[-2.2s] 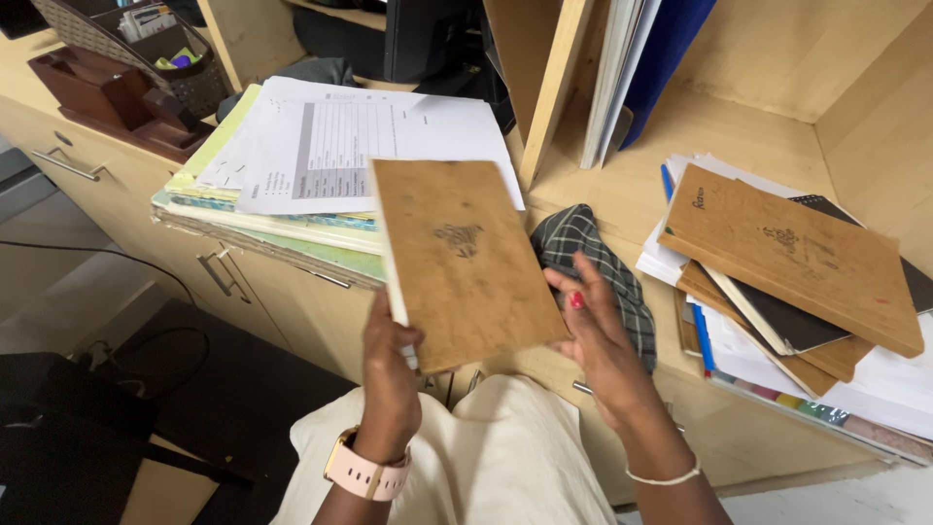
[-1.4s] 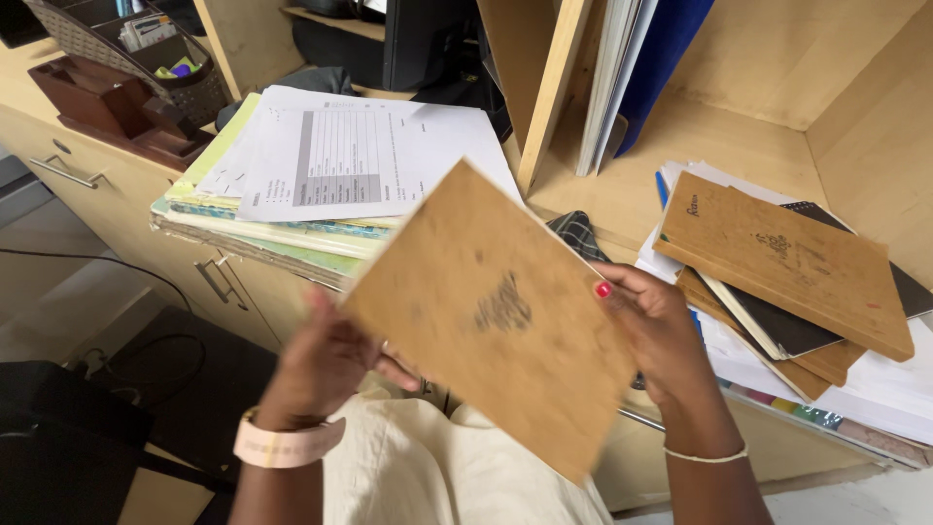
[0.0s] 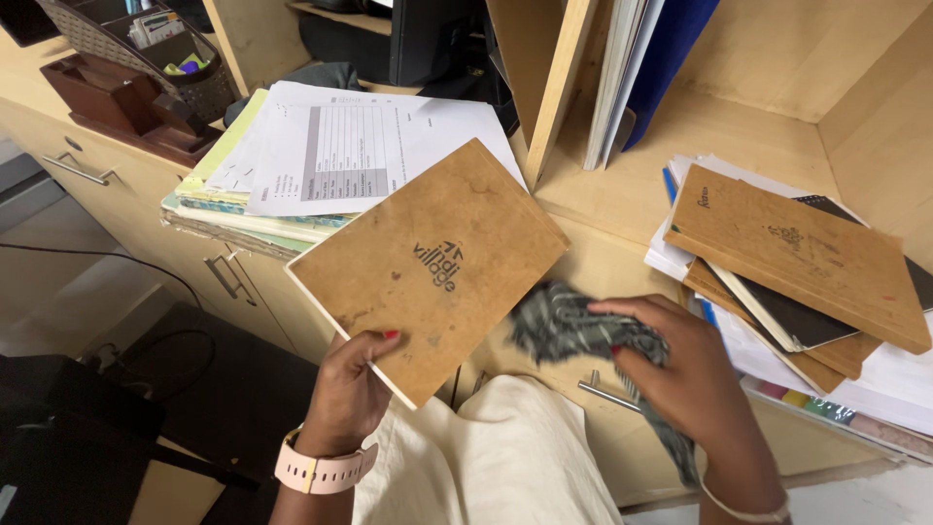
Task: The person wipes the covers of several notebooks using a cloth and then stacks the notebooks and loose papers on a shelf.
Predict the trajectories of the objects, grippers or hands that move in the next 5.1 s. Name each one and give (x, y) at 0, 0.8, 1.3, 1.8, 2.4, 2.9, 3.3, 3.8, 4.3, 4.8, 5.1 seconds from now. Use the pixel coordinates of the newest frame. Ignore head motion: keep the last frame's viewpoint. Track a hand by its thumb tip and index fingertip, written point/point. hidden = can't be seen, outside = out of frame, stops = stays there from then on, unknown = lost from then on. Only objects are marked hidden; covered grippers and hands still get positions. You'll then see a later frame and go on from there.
thin brown notebook: (429, 270) (530, 285) (507, 299) (516, 313) (513, 316) (517, 312) (514, 314) (504, 316) (513, 315) (532, 297) (511, 319)
dark plaid cloth: (590, 338) (477, 291) (496, 269) (573, 244) (558, 253) (501, 279) (513, 279) (573, 255) (500, 289) (472, 308) (567, 253)
left hand: (390, 330)/(407, 298) (453, 323)/(482, 303) (446, 312)/(469, 302) (461, 320)/(488, 326) (457, 324)/(481, 318) (452, 321)/(475, 314) (446, 317)/(472, 313) (443, 327)/(464, 321) (449, 330)/(468, 329) (451, 328)/(470, 324) (455, 337)/(472, 335)
right hand: (616, 352)/(598, 303) (488, 364)/(468, 298) (516, 333)/(498, 259) (589, 295)/(565, 234) (586, 306)/(549, 251) (545, 324)/(502, 285) (548, 343)/(509, 293) (597, 308)/(572, 256) (552, 339)/(509, 296) (522, 378)/(469, 334) (592, 309)/(560, 262)

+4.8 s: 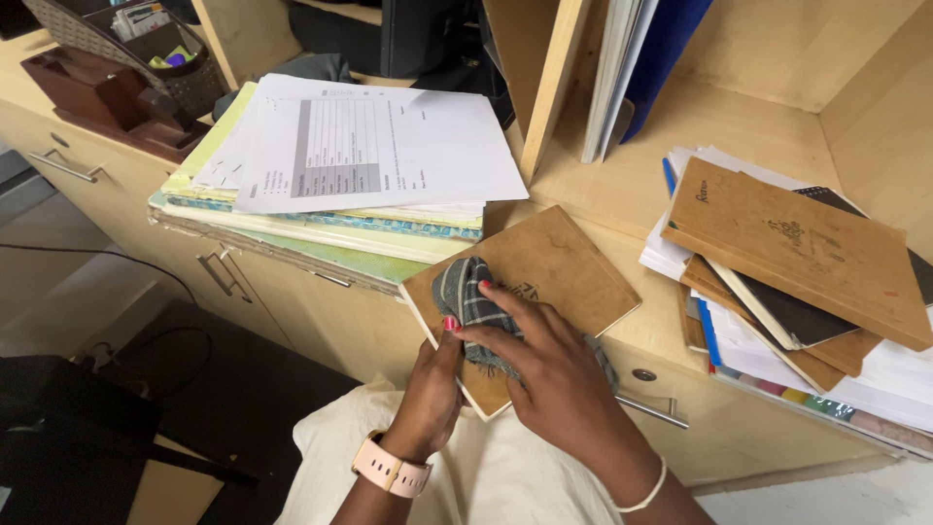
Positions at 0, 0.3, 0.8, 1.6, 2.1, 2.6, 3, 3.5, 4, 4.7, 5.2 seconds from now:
thin brown notebook: (532, 292) (512, 313) (471, 296) (489, 247) (549, 289) (551, 292) (515, 335) (511, 333) (549, 289) (551, 290) (420, 284)
dark plaid cloth: (472, 303) (566, 246) (522, 298) (636, 320) (483, 330) (482, 311) (573, 267) (550, 263) (483, 306) (487, 309) (576, 233)
left hand: (452, 323)/(471, 319) (456, 332)/(473, 330) (432, 297)/(495, 291) (391, 297)/(407, 266) (464, 335)/(477, 312) (462, 341)/(474, 316) (464, 339)/(479, 318) (465, 343)/(475, 322) (469, 344)/(475, 317) (466, 341)/(473, 317) (336, 319)/(352, 294)
right hand: (523, 372)/(469, 329) (593, 302)/(560, 256) (545, 368)/(524, 291) (647, 293)/(698, 250) (522, 363)/(476, 322) (529, 373)/(466, 342) (595, 323)/(561, 271) (584, 321)/(540, 271) (522, 363)/(469, 330) (534, 371)/(475, 336) (603, 296)/(574, 244)

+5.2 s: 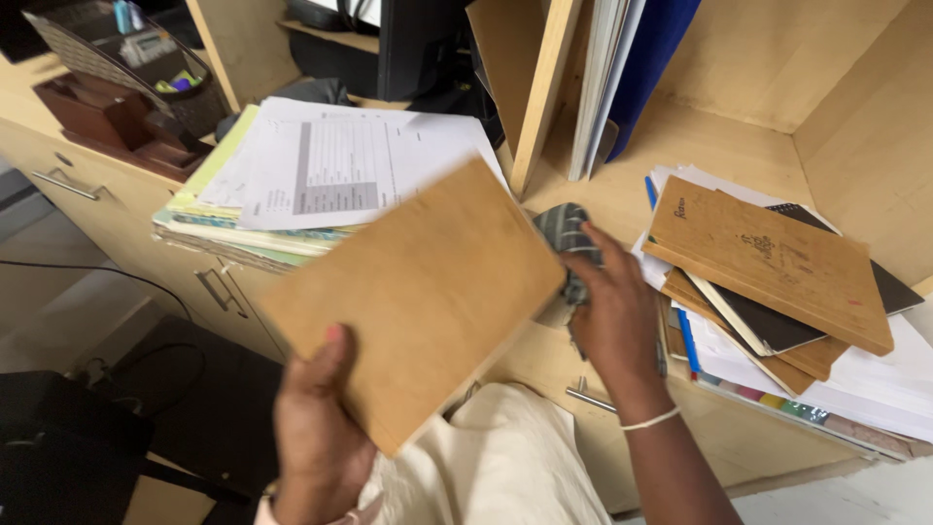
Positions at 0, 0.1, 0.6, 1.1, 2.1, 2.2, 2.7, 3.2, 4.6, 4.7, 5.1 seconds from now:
thin brown notebook: (415, 299) (395, 272) (579, 234) (800, 31) (608, 92) (601, 91) (626, 85) (626, 85) (618, 79) (610, 75) (616, 71)
dark plaid cloth: (569, 248) (620, 327) (585, 348) stops
thick brown notebook: (770, 260) (770, 260) (770, 260) (770, 260) (770, 260) (770, 260) (770, 260) (751, 219) (808, 31) (740, 44) (658, 60)
left hand: (335, 333)/(351, 309) (310, 318)/(325, 291) (497, 324)/(496, 280) (577, 236)/(579, 198) (588, 215)/(574, 186) (586, 215)/(573, 187) (603, 196)/(563, 134) (620, 197)/(596, 130) (583, 163)/(579, 164) (582, 162)/(577, 164) (588, 152)/(575, 159)
right hand: (594, 309)/(565, 259) (569, 306)/(536, 265) (614, 281)/(626, 229) (773, 67)/(800, 31) (575, 171)/(587, 130) (577, 175)/(590, 125) (595, 176)/(612, 116) (686, 300)/(702, 209) (804, 52)/(836, 43) (737, 54)/(779, 33) (623, 105)/(655, 89)

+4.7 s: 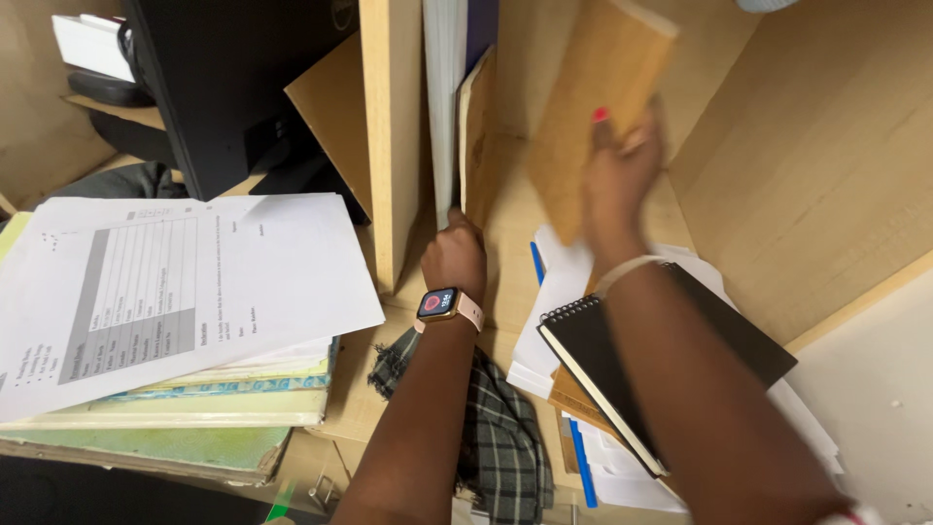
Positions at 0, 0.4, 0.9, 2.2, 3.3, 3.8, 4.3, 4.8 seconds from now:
thick brown notebook: (598, 117) (523, 126) (485, 133) (485, 155) stops
black spiral notebook: (656, 357) (656, 357) (656, 357) (656, 357) (678, 384) (709, 399) (689, 370) (659, 347)
pile of loose white papers: (649, 401) (649, 401) (649, 401) (649, 401) (649, 401) (696, 423) (673, 401) (671, 390)
left hand: (466, 227)/(461, 229) (469, 218)/(458, 224) (466, 218)/(455, 222) (458, 232)/(456, 179) (598, 318)/(552, 288) (617, 357)/(562, 351) (620, 352)/(583, 345) (576, 318)/(567, 319)
right hand: (600, 114)/(637, 92) (499, 165)/(530, 143) (474, 177)/(490, 151) (505, 264)/(514, 208) (642, 303)/(675, 245) (752, 387)/(825, 333) (718, 361)/(756, 303) (710, 331)/(757, 293)

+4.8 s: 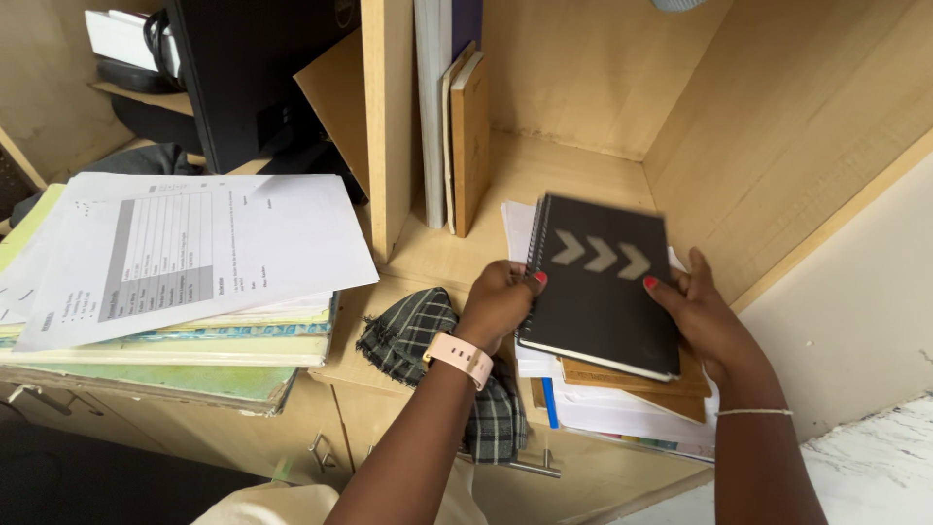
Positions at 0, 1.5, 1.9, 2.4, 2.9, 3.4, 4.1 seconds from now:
black spiral notebook: (601, 284) (584, 116) (525, 101) (479, 126) (482, 126) (477, 143) (477, 143)
thin brown logo notebook: (627, 372) (627, 372) (627, 372) (627, 372) (627, 372) (627, 372) (617, 311)
left hand: (541, 275)/(535, 278) (448, 235)/(420, 206) (458, 236)/(424, 198) (455, 238)/(423, 200) (455, 234)/(423, 198) (460, 242)/(413, 198) (539, 281)/(514, 280)
right hand: (653, 283)/(697, 255) (553, 147)/(569, 135) (505, 159)/(524, 143) (476, 205)/(494, 167) (453, 221)/(495, 181) (470, 207)/(511, 161) (657, 312)/(703, 276)

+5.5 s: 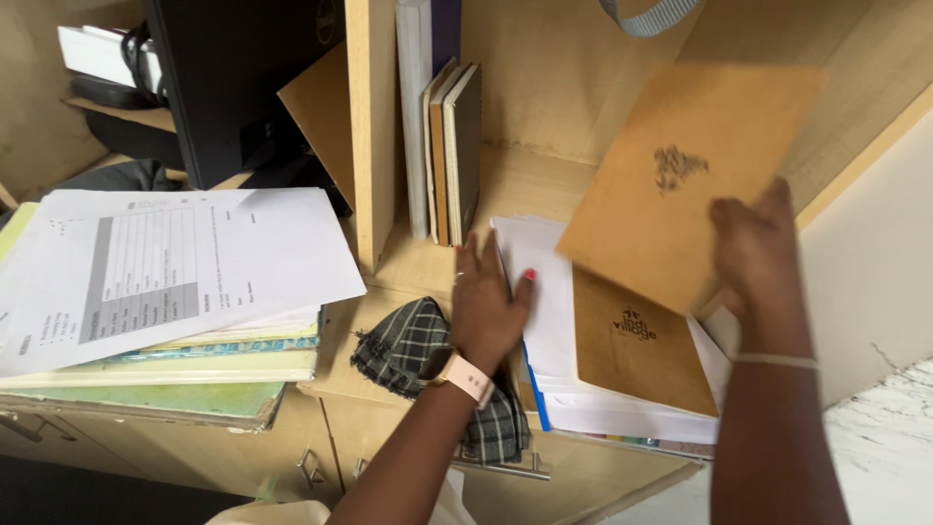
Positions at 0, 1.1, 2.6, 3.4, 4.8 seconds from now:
thin brown logo notebook: (685, 182) (469, 145) (529, 122) stops
thin brown logo notebook: (639, 338) (639, 338) (555, 115) (482, 154) (484, 171)
pile of loose white papers: (605, 343) (610, 324) (630, 329) (623, 325) (615, 333)
left hand: (530, 277)/(486, 229) (467, 272)/(457, 245) (536, 154)/(535, 141) (486, 224)/(442, 191) (538, 292)/(511, 302)
right hand: (717, 200)/(731, 170) (486, 218)/(489, 182) (608, 285)/(638, 250) (572, 312)/(583, 281) (678, 321)/(709, 295)

